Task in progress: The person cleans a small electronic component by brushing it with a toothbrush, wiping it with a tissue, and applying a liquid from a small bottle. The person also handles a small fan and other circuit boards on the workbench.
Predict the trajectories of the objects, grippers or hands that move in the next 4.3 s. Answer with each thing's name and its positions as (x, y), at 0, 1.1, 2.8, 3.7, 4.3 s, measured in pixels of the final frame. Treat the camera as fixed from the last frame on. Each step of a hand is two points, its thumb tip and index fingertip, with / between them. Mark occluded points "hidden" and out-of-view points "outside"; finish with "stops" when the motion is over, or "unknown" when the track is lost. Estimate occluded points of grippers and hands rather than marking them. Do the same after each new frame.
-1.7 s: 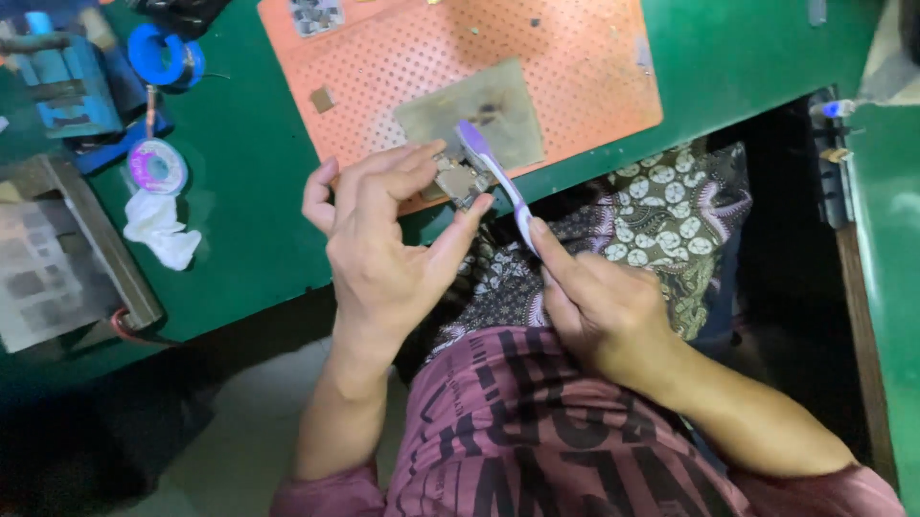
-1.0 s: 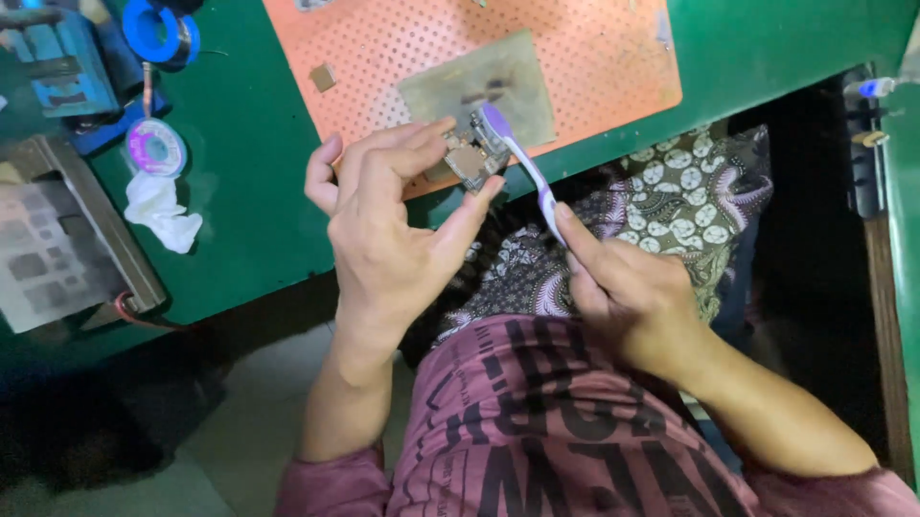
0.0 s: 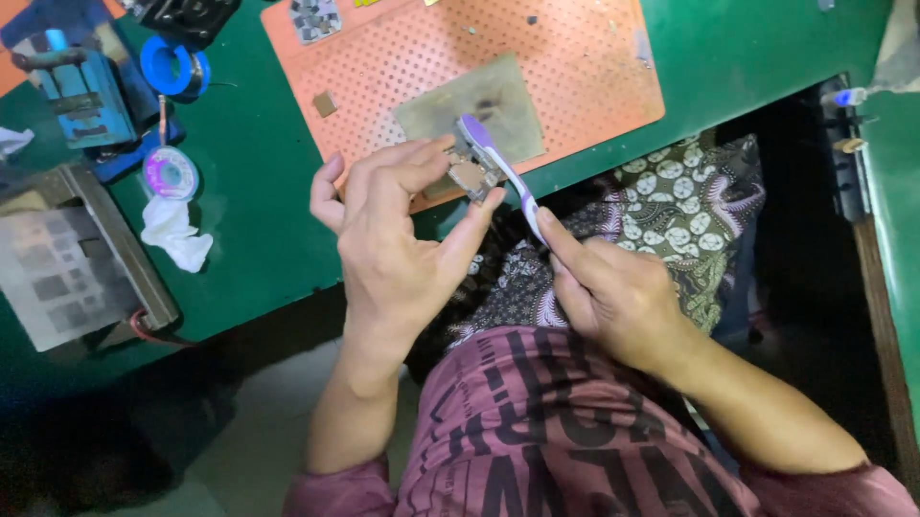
small phone circuit board: (474, 165) (485, 172) (294, 331) (350, 209) (504, 12)
purple and white toothbrush: (517, 187) (537, 194) hidden outside outside
crumpled white tissue: (175, 234) (175, 234) (175, 234) (422, 100) (577, 32)
left hand: (502, 197)/(444, 182) (500, 200)/(443, 186) (341, 352)/(230, 387) (386, 272)/(251, 268) (489, 103)/outside
right hand: (567, 264)/(551, 227) (585, 265)/(569, 224) (671, 5)/outside (448, 143)/(427, 108) outside

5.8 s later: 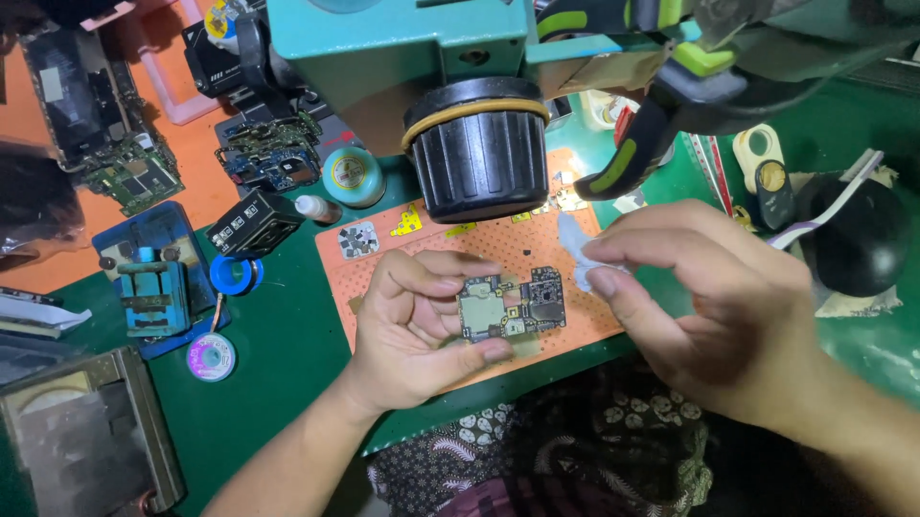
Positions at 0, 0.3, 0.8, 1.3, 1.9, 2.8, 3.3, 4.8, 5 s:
crumpled white tissue: (582, 254) (542, 271) (549, 276) (555, 275) (634, 277) (613, 296) (615, 300) (555, 282) (543, 272)
left hand: (497, 356)/(446, 297) (502, 357)/(455, 297) (492, 353)/(441, 295) (495, 349)/(441, 291) (475, 341)/(479, 347) (471, 339)/(471, 351) (469, 335)/(469, 358) (502, 326)/(488, 279) (514, 330)/(507, 287)
right hand: (596, 266)/(595, 256) (585, 318)/(534, 299) (561, 307)/(564, 287) (555, 303)/(572, 221) (640, 303)/(618, 238) (624, 312)/(607, 304) (620, 314)/(605, 301) (565, 296)/(552, 275) (539, 303)/(518, 288)

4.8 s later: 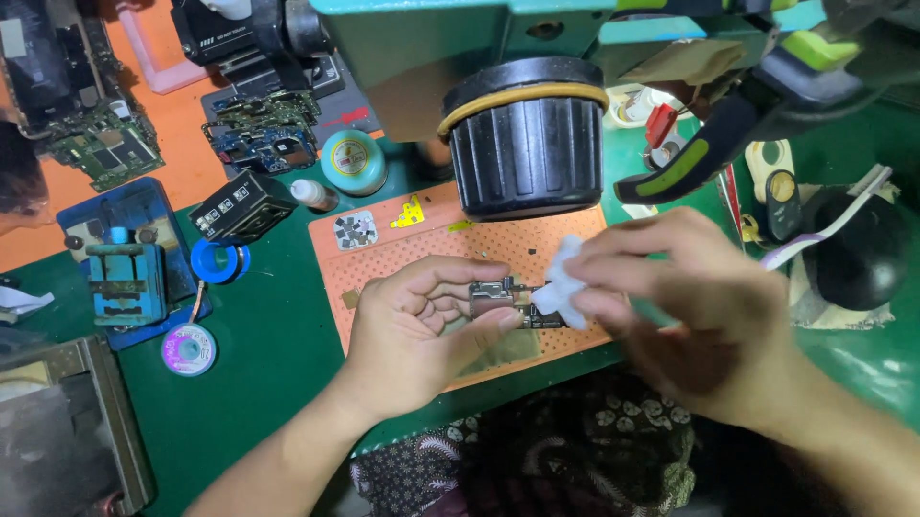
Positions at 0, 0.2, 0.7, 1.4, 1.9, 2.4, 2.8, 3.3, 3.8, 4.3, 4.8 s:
small phone circuit board: (515, 303) (519, 309) (513, 296) (512, 297) (520, 295) (485, 297) (489, 310) (510, 336) (496, 326) (515, 366) (534, 352)
crumpled white tissue: (562, 283) (548, 272) (577, 287) (612, 300) (539, 283) (801, 138) (869, 124) (869, 124) (869, 124) (869, 124) hidden
left hand: (513, 328)/(501, 279) (524, 332)/(521, 288) (504, 319)/(493, 271) (505, 323)/(488, 272) (517, 328)/(511, 282) (505, 326)/(482, 251) (522, 341)/(498, 264) (533, 360)/(523, 292) (511, 352)/(527, 302) (532, 388)/(543, 338) (547, 365)/(558, 319)
right hand: (589, 301)/(575, 279) (556, 307)/(537, 291) (568, 308)/(578, 233) (610, 321)/(587, 305) (564, 309)/(557, 295) (865, 181)/(873, 132) (790, 317)/(788, 298) outside (719, 472)/(708, 420) outside (820, 347)/(817, 314)

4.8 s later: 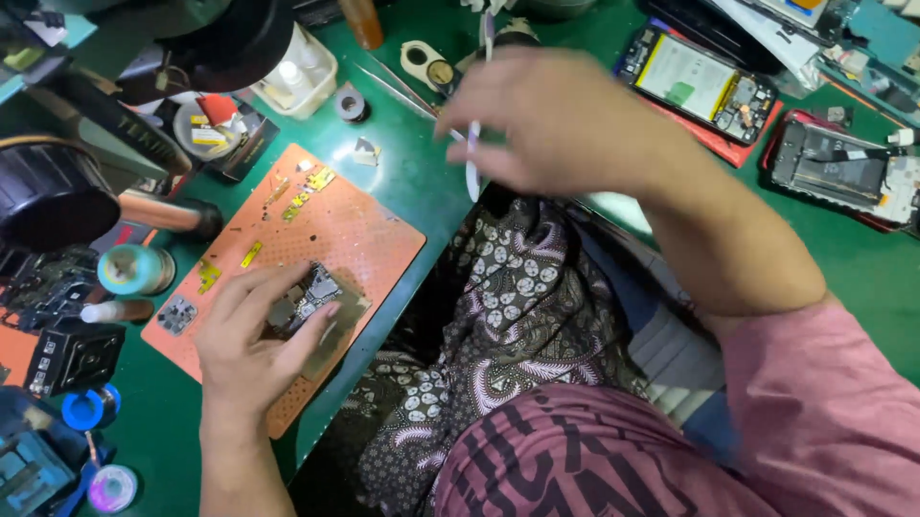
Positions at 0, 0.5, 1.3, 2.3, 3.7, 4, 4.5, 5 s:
small phone circuit board: (306, 300) (286, 318) (292, 350) (267, 364) (289, 389) (279, 374) (267, 375) (284, 346)
grey-green rubber air blower bulb: hidden hidden (342, 263) (337, 360) (276, 354) (315, 337) (300, 373) (354, 279)
left hand: (330, 303)/(301, 267) (324, 325)/(250, 251) (337, 368)/(232, 257) (322, 388)/(222, 257) (322, 405)/(224, 261) (317, 406)/(222, 264) (319, 405)/(226, 258) (316, 358)/(296, 300)

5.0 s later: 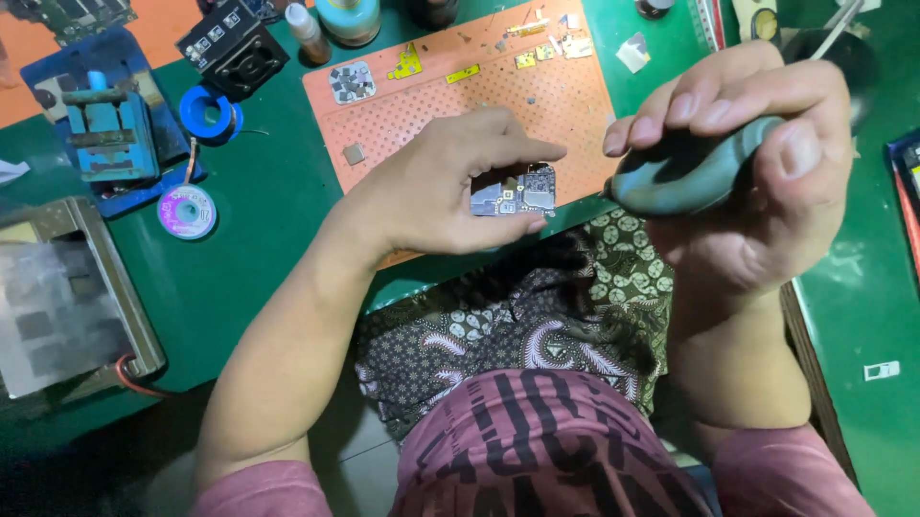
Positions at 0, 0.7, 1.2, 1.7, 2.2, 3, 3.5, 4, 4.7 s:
small phone circuit board: (513, 191) (525, 176) (527, 179) (546, 186) (549, 186) (538, 157) (557, 150) (582, 134) (593, 136)
crumpled white tissue: hidden outside outside outside outside outside outside (773, 105) (624, 75)
grey-green rubber air blower bulb: (687, 172) (644, 173) (626, 158) (657, 135) (645, 162) outside outside stops
left hand: (539, 225)/(565, 153) (567, 218)/(548, 148) (562, 224)/(554, 139) (560, 208)/(557, 148) (548, 189)/(556, 135) (535, 162)/(538, 106) (548, 168)/(550, 101) (571, 169)/(566, 88) (588, 179)/(588, 94)
right hand: (789, 139)/(723, 125) (751, 150)/(680, 187) (713, 138)/(637, 147) (783, 119)/(668, 120) (743, 126)/(649, 154) outside outside (785, 69)/(829, 30) (612, 111)/(618, 88)

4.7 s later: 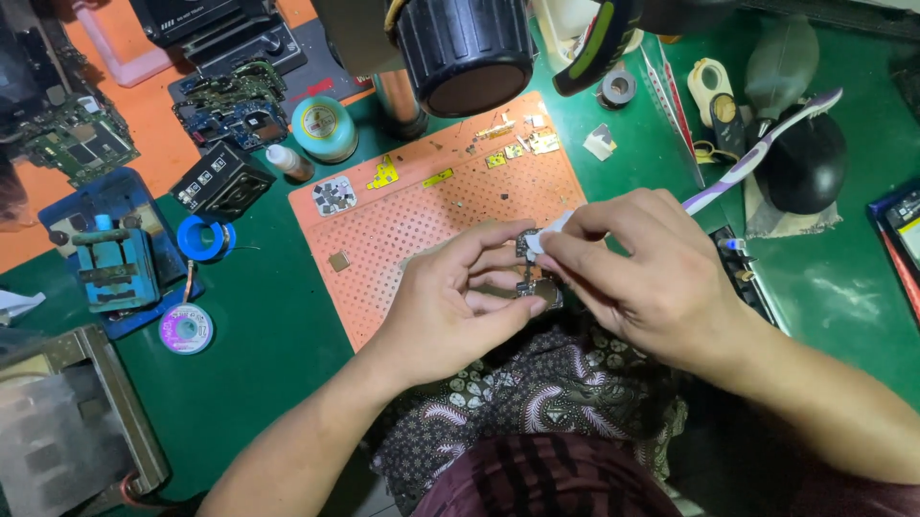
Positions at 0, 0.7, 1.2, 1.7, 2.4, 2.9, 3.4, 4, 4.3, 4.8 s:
crumpled white tissue: (548, 238) (587, 244) (541, 240) (536, 255) (536, 245) (549, 233) (549, 246) (562, 237) (525, 256) (542, 252)
right hand: (546, 259)/(549, 239) (592, 252)/(594, 237) (549, 260)/(548, 245) (547, 266)/(551, 266) (544, 257)/(543, 253) (562, 243)/(553, 228) (562, 264)/(548, 247) (574, 252)/(572, 233) (531, 257)/(536, 247) (544, 264)/(547, 255)

